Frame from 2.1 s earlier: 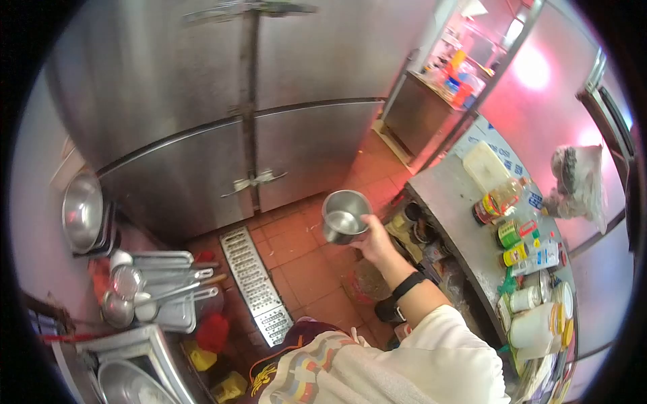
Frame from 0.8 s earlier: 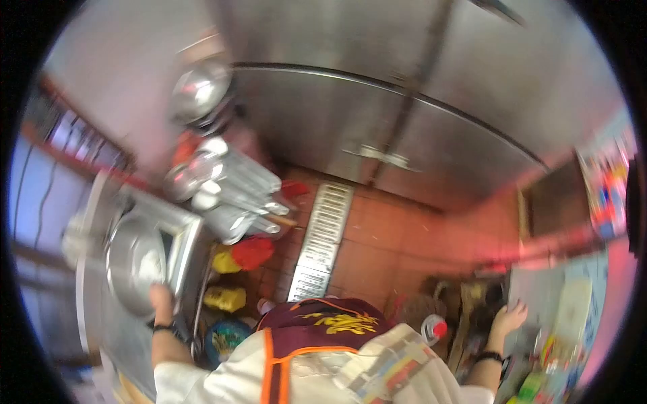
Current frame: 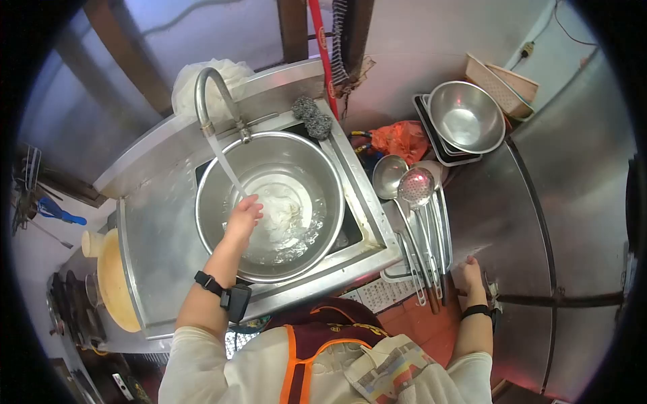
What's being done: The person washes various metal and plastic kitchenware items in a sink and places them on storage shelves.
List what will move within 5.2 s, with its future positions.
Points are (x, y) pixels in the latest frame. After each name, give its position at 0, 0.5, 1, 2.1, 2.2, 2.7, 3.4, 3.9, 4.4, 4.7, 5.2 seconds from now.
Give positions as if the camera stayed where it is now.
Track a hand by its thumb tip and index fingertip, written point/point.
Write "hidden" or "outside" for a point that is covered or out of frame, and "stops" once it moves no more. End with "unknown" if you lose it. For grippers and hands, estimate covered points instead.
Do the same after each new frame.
rectangular steel tray: (417, 230) (411, 226) (414, 231) (412, 251) (392, 249) (288, 263) (250, 323) (262, 390) (203, 390) (133, 387) (215, 247)
bunch of long-handled ladles and spatulas: (414, 210) (414, 210) (414, 210) (408, 217) (381, 215) (278, 225) (218, 268) (239, 283) stops
left hand: (257, 208)/(257, 198) (300, 225)/(304, 219) (341, 242)/(344, 237) (375, 274)/(373, 261) (355, 273)/(357, 259) (248, 276)/(254, 269) (168, 305)/(190, 298) outside/(190, 384) outside outside (202, 309)/(186, 289)
right hand: (459, 265)/(465, 256) (443, 261)/(438, 251) (447, 266)/(442, 257) (466, 274)/(457, 265) (454, 269)/(444, 260) (374, 253)/(371, 257) (370, 336)/(352, 327) (365, 374)/(384, 375) (293, 324)/(283, 326) (295, 291)/(283, 292) (299, 209)/(275, 219)

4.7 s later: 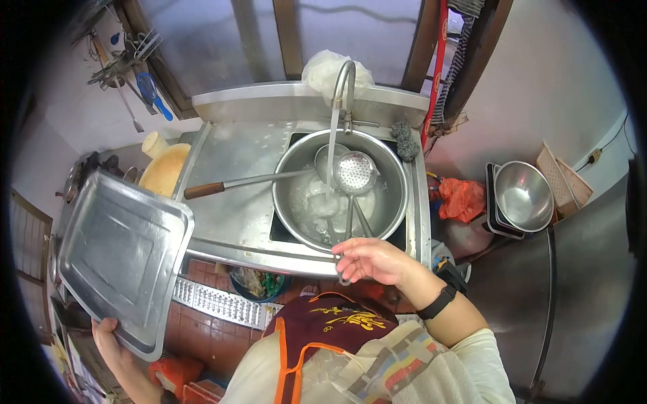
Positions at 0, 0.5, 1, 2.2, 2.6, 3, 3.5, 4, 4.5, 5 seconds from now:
rectangular steel tray: (126, 261) (290, 192) (330, 177) (303, 194) (304, 176) (346, 152) (340, 143) (285, 189) (323, 173) (338, 175)
left hand: (114, 322)/(105, 295) (253, 231)/(246, 210) (297, 200)/(293, 193) (264, 190)/(261, 180) (270, 164)/(277, 161) (266, 176)/(258, 175) (268, 173)/(268, 173) (216, 183)/(219, 181) (258, 192)/(257, 189) (268, 187)/(267, 183)
right hand: (348, 251)/(335, 250) (382, 190)/(357, 192) (388, 201)/(385, 191) (382, 204)/(388, 196) (368, 215)/(368, 208) (412, 171)/(398, 176) (422, 171)/(397, 171) (364, 183)/(349, 187) (396, 168)/(383, 167) (418, 171)/(403, 170)

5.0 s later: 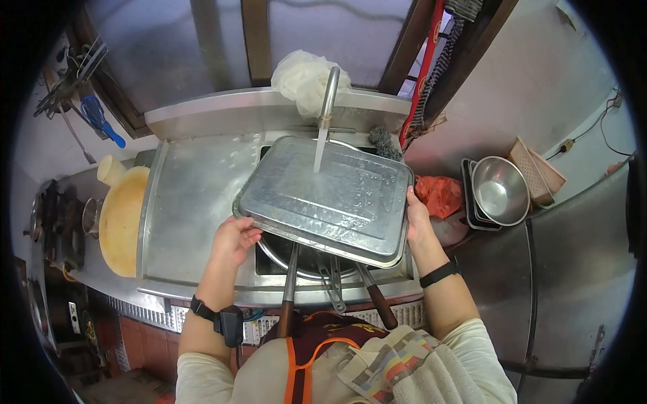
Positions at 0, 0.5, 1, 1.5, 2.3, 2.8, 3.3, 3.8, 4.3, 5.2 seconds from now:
rectangular steel tray: (326, 200) (239, 198) (245, 276) (279, 207) (255, 215) (196, 209) (167, 231) (171, 245) (166, 241) (170, 248)
bunch of long-handled ladles and spatulas: (334, 275) (334, 275) (334, 275) (334, 275) (334, 275) (334, 275) (334, 275) (316, 223) (321, 218) (312, 214)
left hand: (248, 221)/(247, 216) (179, 250)/(176, 222) (186, 336)/(195, 330) (208, 253)/(212, 240) (219, 259)/(225, 238) (177, 272)/(175, 246) (160, 294)/(154, 270) (157, 303)/(155, 281) stops
right hand: (408, 187)/(392, 186) (333, 187)/(316, 197) (310, 165)/(290, 187) (334, 209)/(331, 192) (333, 154)/(328, 133) (342, 168)/(340, 139) (314, 234)/(330, 217) (336, 234)/(340, 240) (394, 217)/(399, 208) (294, 217)/(307, 224)

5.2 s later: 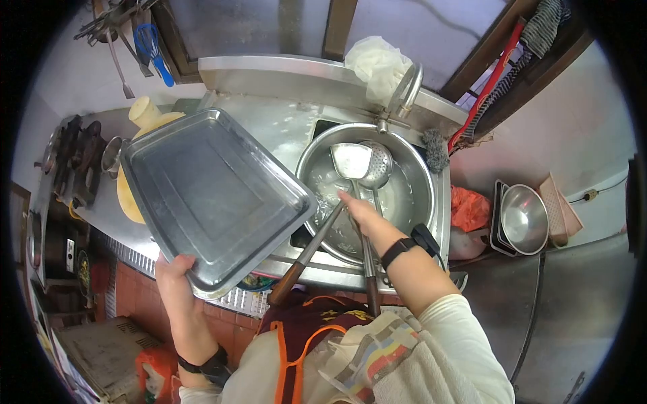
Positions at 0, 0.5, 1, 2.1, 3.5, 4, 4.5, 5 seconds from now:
rectangular steel tray: (216, 199) (217, 201) (216, 208) (167, 229) (82, 331) (65, 321) (43, 279) (39, 247)
bunch of long-handled ladles and spatulas: (356, 197) (356, 205) (382, 186) (334, 208) (38, 301) (35, 267) hidden (22, 217)
left hand: (188, 258)/(188, 233) (184, 259)/(187, 236) (180, 275)/(181, 251) (172, 345)/(152, 321) (90, 361)/(86, 355) (69, 344)/(68, 340) (42, 296)/(42, 294) (35, 263)/(35, 261)
right hand: (340, 196)/(349, 206) (346, 220)/(347, 218) (391, 206)/(368, 199) (322, 179)/(321, 176) (52, 303)/(52, 295) (45, 268)/(46, 264) (27, 240)/(29, 235) (29, 218)/(30, 215)

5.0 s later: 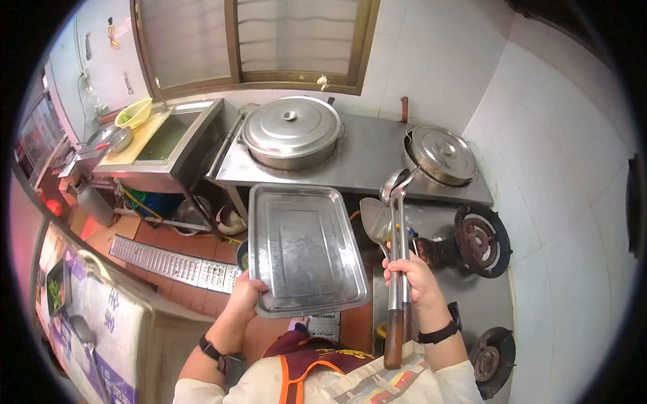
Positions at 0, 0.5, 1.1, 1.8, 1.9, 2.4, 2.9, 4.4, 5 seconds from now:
rectangular steel tray: (305, 248) (358, 189) (367, 151) (380, 141) stops
bunch of long-handled ladles and spatulas: (397, 240) (401, 173) (388, 137) (375, 127) (375, 128) (379, 123) (376, 133) stops
left hand: (266, 287)/(271, 271) (329, 203)/(333, 195) (353, 158)/(353, 157) (363, 158)/(355, 160) (363, 159)/(355, 161) (364, 160)/(358, 164) (318, 161)/(314, 160) unknown
right hand: (392, 267)/(392, 248) (390, 186)/(394, 180) (382, 148)/(384, 144) (368, 135)/(369, 135) (371, 133)/(370, 134) (390, 152)/(396, 149) (414, 128)/(410, 129) unknown

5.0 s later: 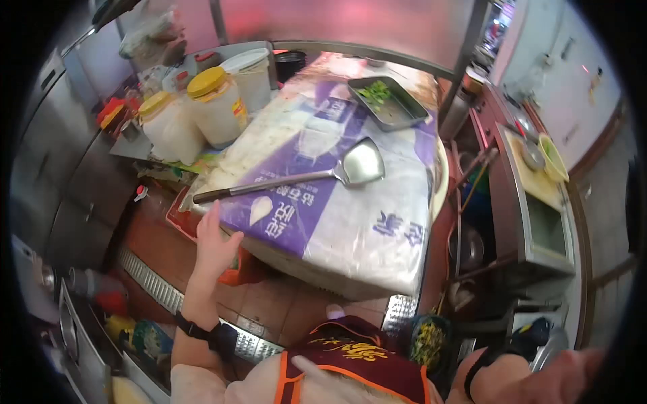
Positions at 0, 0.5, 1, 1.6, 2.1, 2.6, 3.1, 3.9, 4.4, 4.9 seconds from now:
steel wok spatula with wooden handle: (303, 178) (311, 180) (315, 192) (485, 313) outside hidden hidden hidden hidden hidden
left hand: (231, 239)/(211, 209) (237, 210)/(227, 191) (229, 261)/(230, 256) (325, 345)/(348, 333) (382, 366)/(391, 359) (437, 355)/(442, 349) (460, 377)/(463, 371) (459, 387)/(462, 379) stops
right hand: outside (543, 369)/(520, 391) (273, 259)/(276, 254) (385, 336)/(395, 334) outside outside outside outside outside outside

